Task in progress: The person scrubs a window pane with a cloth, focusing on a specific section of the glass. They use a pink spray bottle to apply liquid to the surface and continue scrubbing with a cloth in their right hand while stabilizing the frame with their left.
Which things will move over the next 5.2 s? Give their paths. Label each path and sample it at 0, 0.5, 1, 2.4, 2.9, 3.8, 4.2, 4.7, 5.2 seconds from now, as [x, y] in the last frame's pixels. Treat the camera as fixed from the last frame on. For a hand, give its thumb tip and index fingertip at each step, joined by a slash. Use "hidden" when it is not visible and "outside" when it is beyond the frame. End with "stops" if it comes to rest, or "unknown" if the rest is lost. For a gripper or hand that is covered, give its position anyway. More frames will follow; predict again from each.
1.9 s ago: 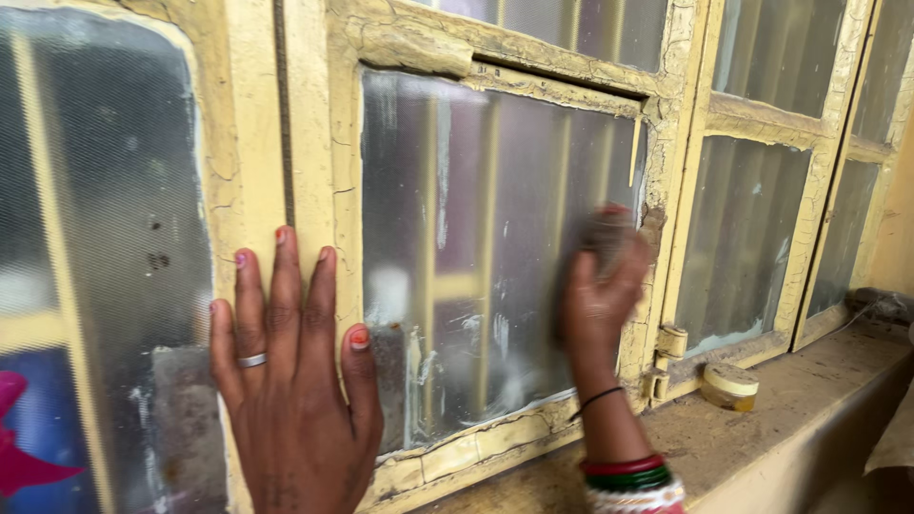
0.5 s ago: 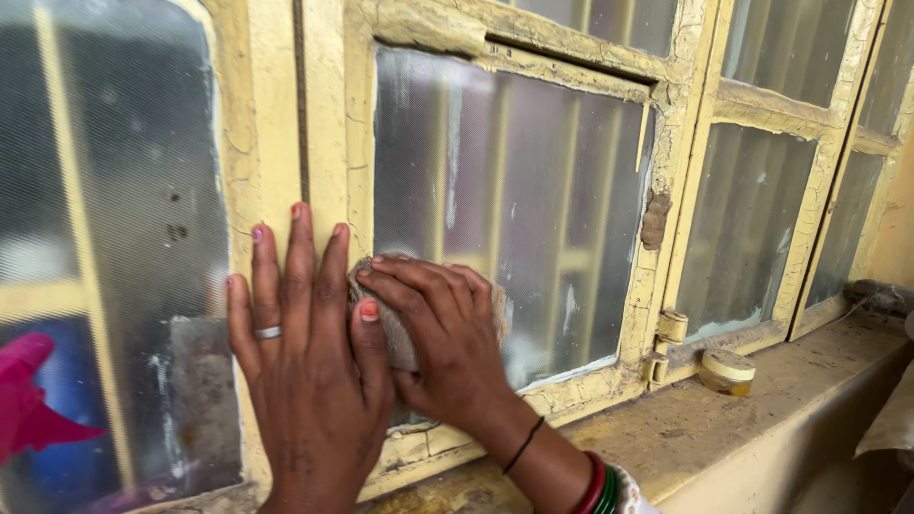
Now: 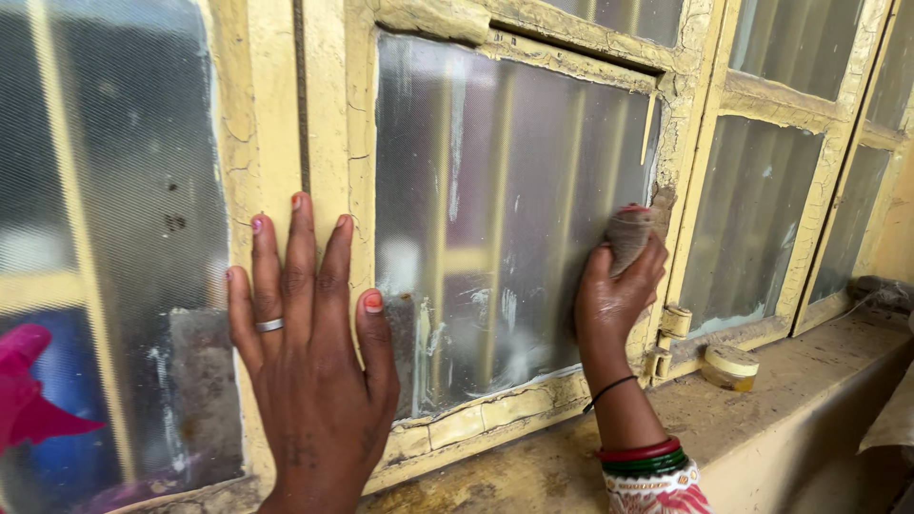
grey-brown cleaning cloth: [631, 240] [478, 283] [518, 270] [546, 244] [420, 307] [453, 356] [519, 81] [419, 302] [439, 345]
left hand: [367, 293]/[342, 221] [358, 298]/[333, 223] [368, 296]/[342, 222] [359, 290]/[335, 224] [353, 296]/[336, 224] [344, 307]/[322, 225] [336, 302]/[313, 224] [328, 306]/[304, 221] [328, 301]/[303, 220]
right hand: [605, 250]/[643, 224] [457, 294]/[483, 235] [500, 275]/[522, 220] [537, 262]/[559, 215] [417, 322]/[419, 263] [417, 406]/[389, 371] [495, 118]/[519, 42] [403, 327]/[369, 273] [427, 385]/[394, 333]

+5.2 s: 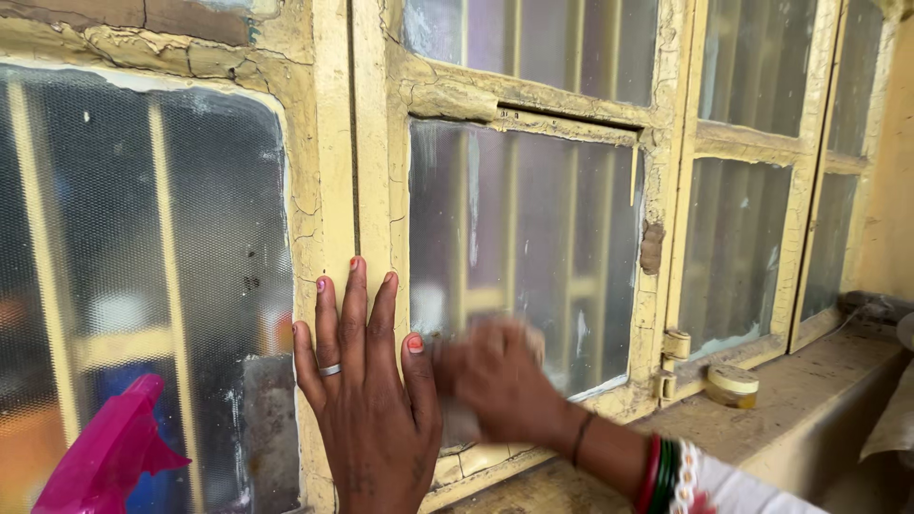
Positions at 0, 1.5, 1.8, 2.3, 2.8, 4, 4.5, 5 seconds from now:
grey-brown cleaning cloth: [478, 371] [414, 207] [604, 182] [452, 211] [624, 185] [625, 184] [513, 192] [594, 193]
left hand: [411, 336]/[384, 276] [408, 347]/[380, 286] [404, 344]/[383, 292] [440, 330]/[408, 270] [473, 268]/[442, 195] [421, 64]/[439, 23] [415, 62]/[436, 44] [417, 50]/[434, 48]
right hand: [470, 407]/[440, 363] [401, 243]/[407, 151] [590, 203]/[611, 147] [442, 238]/[462, 158] [606, 211]/[646, 138] [605, 211]/[645, 151] [500, 221]/[509, 151] [578, 210]/[603, 162]

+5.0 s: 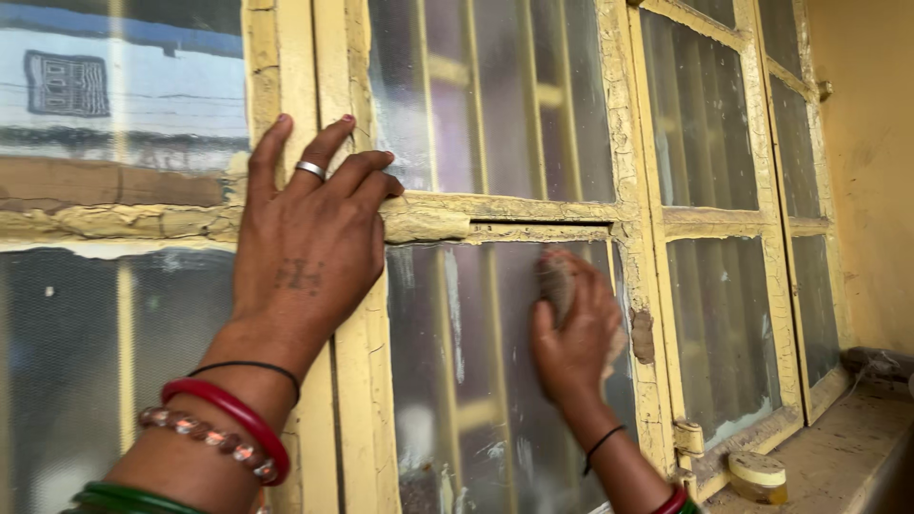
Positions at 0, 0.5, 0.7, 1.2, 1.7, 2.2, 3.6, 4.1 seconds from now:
grey-brown cleaning cloth: [560, 291] [494, 286] [598, 275] [426, 301] [573, 283] [446, 310] [497, 513] [430, 361]
left hand: [373, 203]/[389, 196] [362, 208]/[387, 192] [363, 209]/[387, 192] [363, 205]/[386, 195] [368, 214]/[391, 199] [372, 206]/[386, 196] [366, 224]/[382, 208] [369, 214]/[387, 199]
right hand: [548, 309]/[563, 262] [483, 308]/[489, 251] [584, 293]/[608, 251] [414, 327]/[426, 258] [563, 303]/[575, 259] [443, 342]/[434, 278] outside [425, 385]/[411, 319]

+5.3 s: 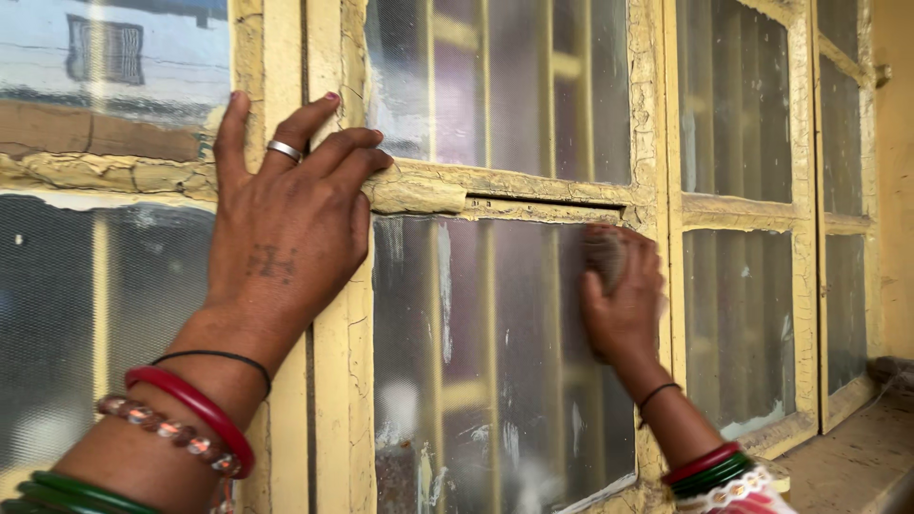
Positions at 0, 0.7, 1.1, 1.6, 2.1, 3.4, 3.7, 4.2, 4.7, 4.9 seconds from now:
grey-brown cleaning cloth: [606, 257] [423, 286] [628, 251] [406, 270] [499, 479] [576, 393] [539, 357] [585, 94] outside [502, 41]
left hand: [355, 188]/[379, 168] [355, 192]/[374, 168] [360, 197]/[380, 162] [365, 206]/[372, 166] [356, 202]/[376, 161] [516, 309]/[533, 251] [509, 293]/[535, 242] [380, 36]/outside [369, 20]/outside [359, 41]/outside
right hand: [588, 277]/[609, 231] [416, 314]/[423, 241] [610, 266]/[641, 244] [382, 292]/[394, 220] outside [571, 405]/[574, 355] [546, 371]/[529, 336] [572, 104]/[604, 77] [370, 11]/outside [483, 66]/[507, 14]

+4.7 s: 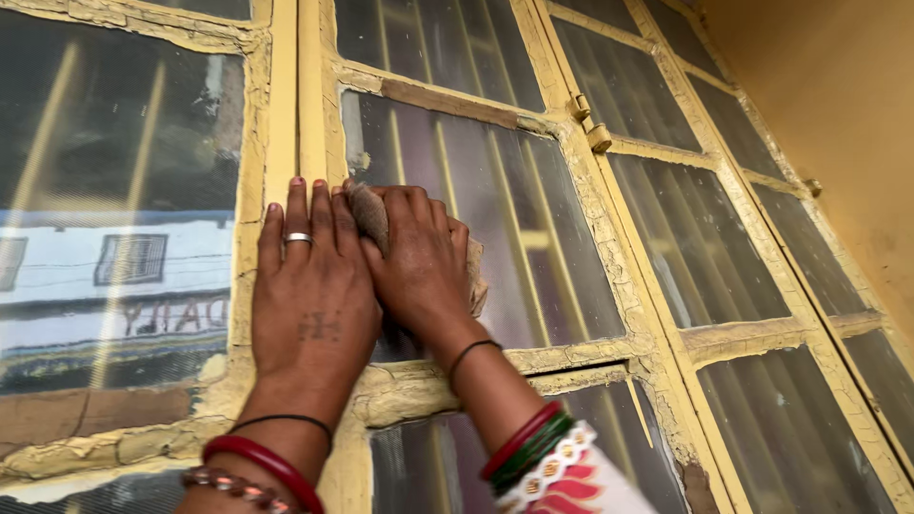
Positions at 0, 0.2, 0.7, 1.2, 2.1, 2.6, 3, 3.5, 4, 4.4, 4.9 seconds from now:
grey-brown cleaning cloth: [380, 226] [479, 236] [567, 244] [421, 256] [466, 311] [519, 247] [572, 246] [477, 315] [577, 250] [499, 237] [454, 248]
left hand: [356, 251]/[335, 180] [349, 269]/[329, 197] [353, 260]/[337, 193] [358, 278]/[334, 210] [374, 247]/[344, 183] [385, 266]/[358, 230] [389, 256]/[363, 228] [371, 248]/[352, 206] [382, 271]/[364, 236] [384, 261]/[356, 230] [392, 260]/[362, 218]
right hand: [358, 240]/[374, 190] [466, 259]/[479, 214] [551, 256]/[578, 235] [412, 274]/[420, 223] [364, 247]/[367, 216] [509, 270]/[529, 227] [560, 267]/[585, 236] [365, 275]/[382, 223] [566, 270]/[586, 238] [480, 257]/[522, 217] [444, 278]/[456, 223]

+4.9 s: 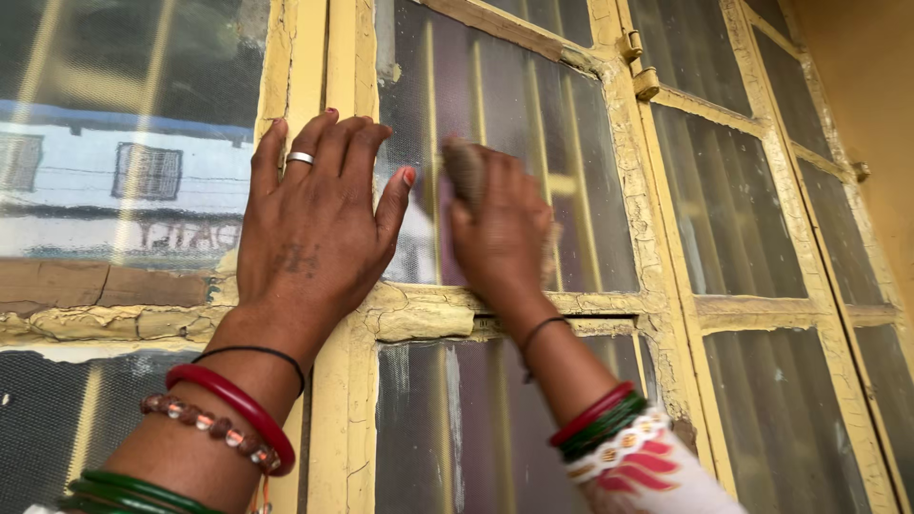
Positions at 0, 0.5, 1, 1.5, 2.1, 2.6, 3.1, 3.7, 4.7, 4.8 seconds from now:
grey-brown cleaning cloth: [467, 176] [592, 195] [423, 297] [404, 84] [413, 470] [467, 509] outside outside outside outside
left hand: [406, 174]/[378, 129] [396, 173]/[367, 131] [379, 160]/[360, 113] [389, 166]/[364, 117] [378, 212]/[369, 164] [375, 494]/[362, 405] outside outside outside outside
right hand: [453, 206]/[473, 150] [578, 219]/[608, 186] [438, 336]/[392, 269] [397, 116]/[409, 67] outside/[393, 422] outside/[432, 449] outside outside/[405, 478] outside outside

